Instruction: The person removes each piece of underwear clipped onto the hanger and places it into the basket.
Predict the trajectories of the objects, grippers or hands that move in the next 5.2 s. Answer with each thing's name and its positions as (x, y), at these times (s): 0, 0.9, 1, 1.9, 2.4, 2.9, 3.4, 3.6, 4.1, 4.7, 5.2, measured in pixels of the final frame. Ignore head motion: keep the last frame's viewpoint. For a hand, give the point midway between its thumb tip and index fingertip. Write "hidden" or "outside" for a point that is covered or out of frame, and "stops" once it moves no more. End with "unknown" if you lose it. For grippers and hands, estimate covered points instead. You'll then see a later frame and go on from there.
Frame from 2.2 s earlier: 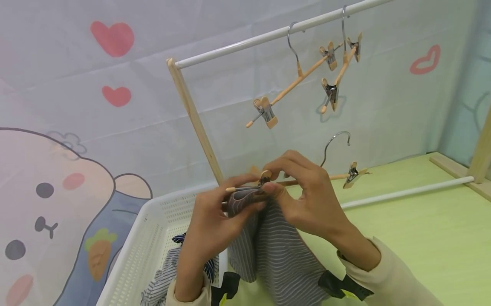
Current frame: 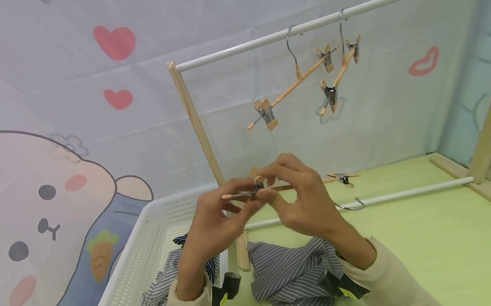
wooden clip hanger: (301, 185) (301, 192) (301, 192) (295, 181) (275, 178) (256, 165) (245, 162) (241, 160) (234, 153) (231, 144) (225, 132)
left hand: (267, 190) (265, 190) (266, 191) (257, 191) (243, 186) (223, 181) (212, 181) (209, 179) (204, 176) (205, 172) (203, 162)
right hand: (263, 184) (259, 194) (260, 193) (260, 187) (261, 193) (265, 189) (264, 191) (265, 192) (266, 194) (267, 197) (262, 214)

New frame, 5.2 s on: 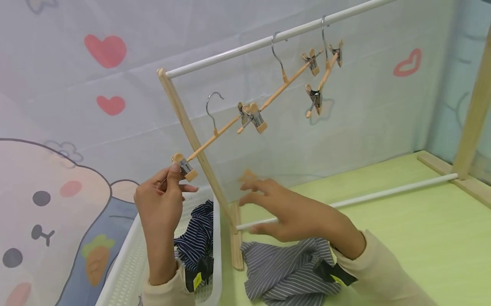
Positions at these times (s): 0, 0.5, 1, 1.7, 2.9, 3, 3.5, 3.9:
wooden clip hanger: (216, 135) (215, 125) (216, 116) (211, 103) (224, 114) (223, 114) (219, 101) (219, 94)
left hand: (194, 165) (192, 154) (193, 148) (192, 135) (204, 138) (202, 138) (197, 131) (197, 126)
right hand: (252, 214) (258, 241) (268, 250) (273, 257) (275, 261) stops

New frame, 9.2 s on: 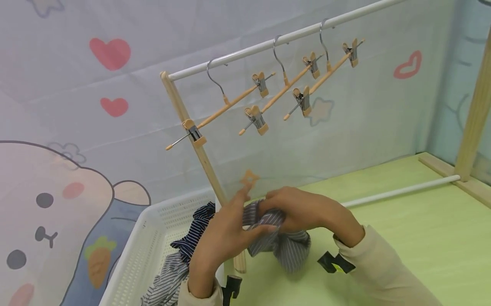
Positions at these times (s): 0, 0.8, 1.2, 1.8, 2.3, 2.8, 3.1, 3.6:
gray striped underwear: (278, 234) (267, 225) (259, 222) (244, 214) (221, 208) (197, 206) (184, 205) (171, 207)
left hand: (269, 199) (265, 203) (255, 202) (240, 199) (216, 195) (193, 194) (181, 196) (170, 197)
right hand: (271, 221) (262, 203) (254, 196) stops

